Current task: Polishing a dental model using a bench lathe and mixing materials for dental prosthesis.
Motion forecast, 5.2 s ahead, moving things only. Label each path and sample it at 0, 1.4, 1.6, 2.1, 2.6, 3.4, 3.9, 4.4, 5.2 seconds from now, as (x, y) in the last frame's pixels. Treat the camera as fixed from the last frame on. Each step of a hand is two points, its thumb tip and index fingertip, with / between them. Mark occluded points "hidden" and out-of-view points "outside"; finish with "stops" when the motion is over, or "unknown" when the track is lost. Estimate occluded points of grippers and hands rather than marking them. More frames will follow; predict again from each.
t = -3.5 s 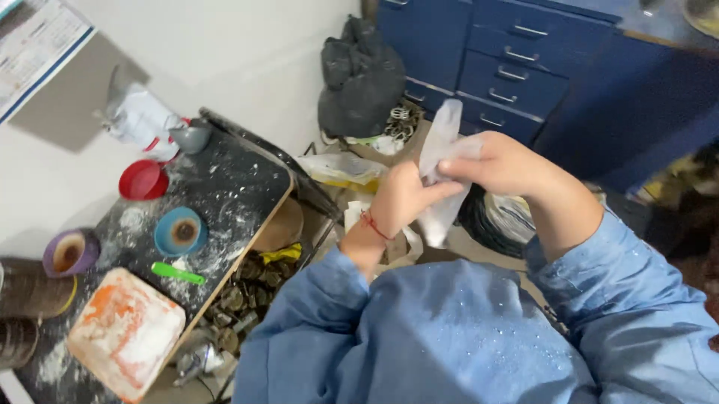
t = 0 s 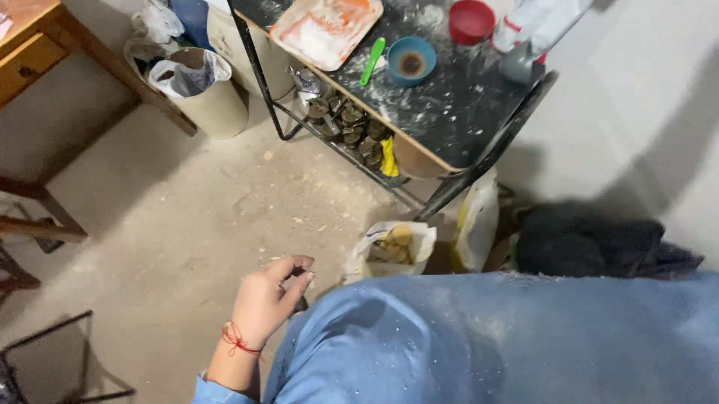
blue bowl with a brush wheel: (410, 62) (410, 62) (410, 62) (410, 62) (410, 62) (410, 62) (415, 74) (366, 61) (341, 48)
left hand: (306, 278)/(309, 267) (212, 67)/(216, 56) (228, 59)/(234, 53) (252, 27)/(260, 26) (233, 6)/(243, 3) (239, 18)/(246, 16) (249, 23)/(256, 22) (226, 19)/(235, 20) (218, 16)/(227, 16)
right hand: (591, 82)/(575, 53) (459, 49)/(475, 35) (463, 47)/(472, 42) (414, 68)/(430, 61) (422, 58)/(442, 62) (449, 35)/(467, 25) (393, 85)/(405, 89) (341, 76)/(355, 78) (320, 64)/(330, 60)

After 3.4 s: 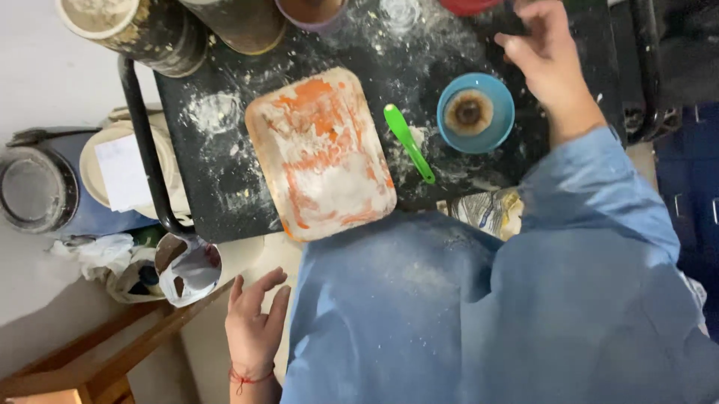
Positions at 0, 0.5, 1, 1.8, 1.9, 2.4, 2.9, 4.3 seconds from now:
blue bowl with a brush wheel: (475, 112) (478, 117) (437, 177) (399, 194) (397, 194) (398, 193) (407, 197) (465, 204)
orange tray with white powder: (320, 154) (320, 154) (320, 154) (320, 154) (320, 154) (320, 154) (320, 154) (312, 197)
left hand: (282, 288)/(280, 275) (302, 286)/(303, 275) (279, 308)/(283, 295) (264, 310)/(267, 297) (264, 309)/(267, 295) (263, 307)/(267, 293) (264, 306)/(267, 291) (278, 270)/(273, 267)
right hand: (506, 51)/(521, 16) (474, 160)/(494, 151) (439, 226)/(458, 214) (403, 237)/(420, 230) (401, 237)/(418, 230) (405, 236)/(422, 226) (411, 239)/(430, 232) (468, 248)/(490, 239)

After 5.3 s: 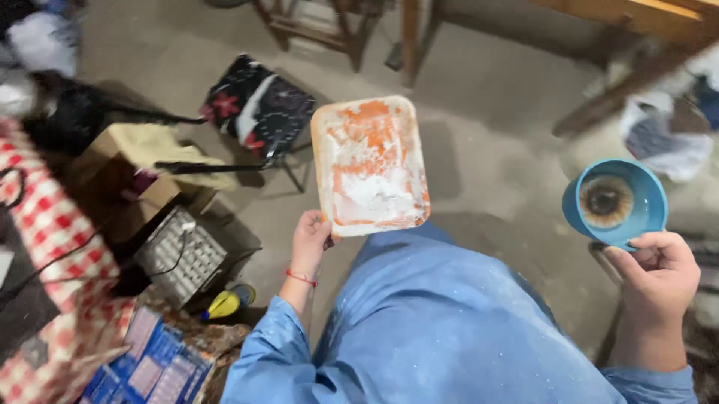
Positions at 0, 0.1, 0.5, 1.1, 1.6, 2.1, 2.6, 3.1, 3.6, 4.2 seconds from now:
blue bowl with a brush wheel: (616, 203) (505, 165) (102, 288) outside outside outside outside outside outside outside
orange tray with white powder: (370, 166) (283, 201) outside outside outside outside (5, 385) stops
black power cord: hidden hidden hidden hidden outside outside outside outside (7, 289) outside
left hand: (330, 220)/(325, 217) (269, 270)/(265, 269) outside outside outside outside outside outside outside outside
right hand: (604, 247)/(632, 245) (506, 205)/(529, 198) (138, 294)/(126, 279) (17, 342)/(1, 331) outside outside outside outside outside outside

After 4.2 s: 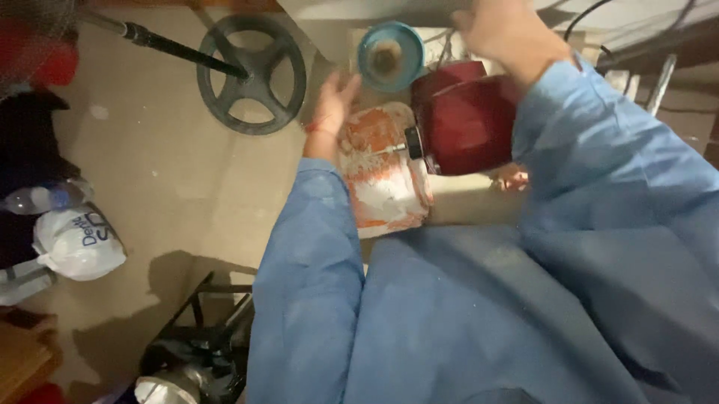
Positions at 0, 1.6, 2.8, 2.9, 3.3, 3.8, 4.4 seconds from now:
left hand: (358, 77)/(335, 73) outside/(717, 371) outside outside outside outside outside
right hand: (457, 15)/(478, 25) outside outside outside outside outside outside

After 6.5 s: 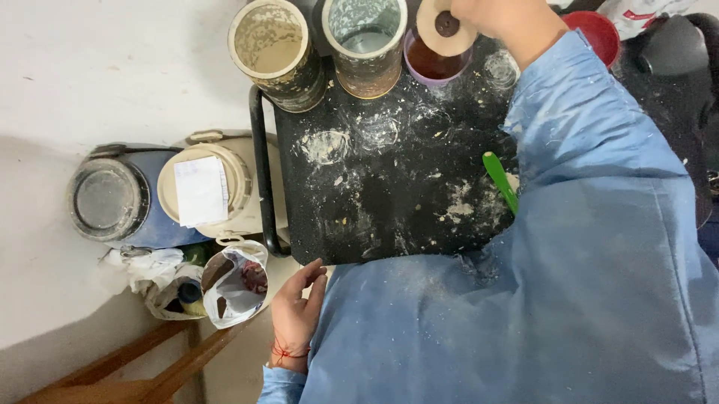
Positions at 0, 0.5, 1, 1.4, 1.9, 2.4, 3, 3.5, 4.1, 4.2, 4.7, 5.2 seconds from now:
purple bowl: (436, 56) (436, 56) (434, 59) (419, 118) (396, 195) (397, 205) stops
beige cloth buffing wheel: (447, 24) (448, 31) (449, 38) (443, 87) (405, 184) (393, 191) (390, 175) (390, 180) (372, 186) (371, 185) (366, 186) (377, 190)
small felt polishing cone: hidden hidden hidden hidden hidden hidden hidden hidden (403, 179) (412, 179) stops
left hand: (322, 279)/(319, 262) (397, 153)/(389, 133) (426, 80)/(422, 90) (400, 136)/(401, 145) (379, 216)/(383, 214) (380, 186)/(363, 148) (405, 154)/(405, 150) (404, 148)/(396, 161) (371, 185)/(363, 162) (369, 188)/(361, 160) (377, 184)/(355, 176) (382, 176)/(358, 178)

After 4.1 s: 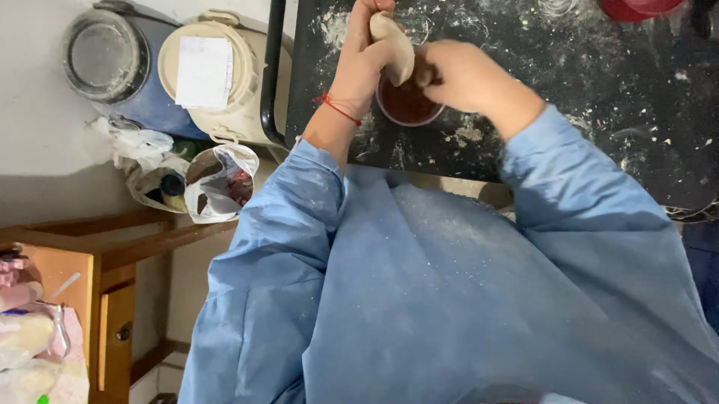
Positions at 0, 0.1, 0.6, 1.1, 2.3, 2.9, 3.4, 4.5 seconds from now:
beige cloth buffing wheel: (393, 49) (393, 48) (386, 54) (396, 70) (322, 82) (326, 107) (326, 126) hidden
small felt polishing cone: (424, 74) (434, 73) (443, 60) (441, 70) (439, 90) (428, 86) (423, 92) outside
left hand: (391, 54)/(391, 16) (388, 58)/(389, 14) (397, 60)/(377, 39) (405, 55)/(378, 52) (315, 98)/(313, 96) (327, 116)/(329, 116) (351, 188)/(333, 159) outside
right hand: (430, 91)/(432, 84) (435, 85)/(428, 69) (442, 67)/(441, 58) (438, 84)/(434, 61) (433, 99)/(428, 85) (425, 93)/(421, 78) (424, 99)/(421, 85) outside

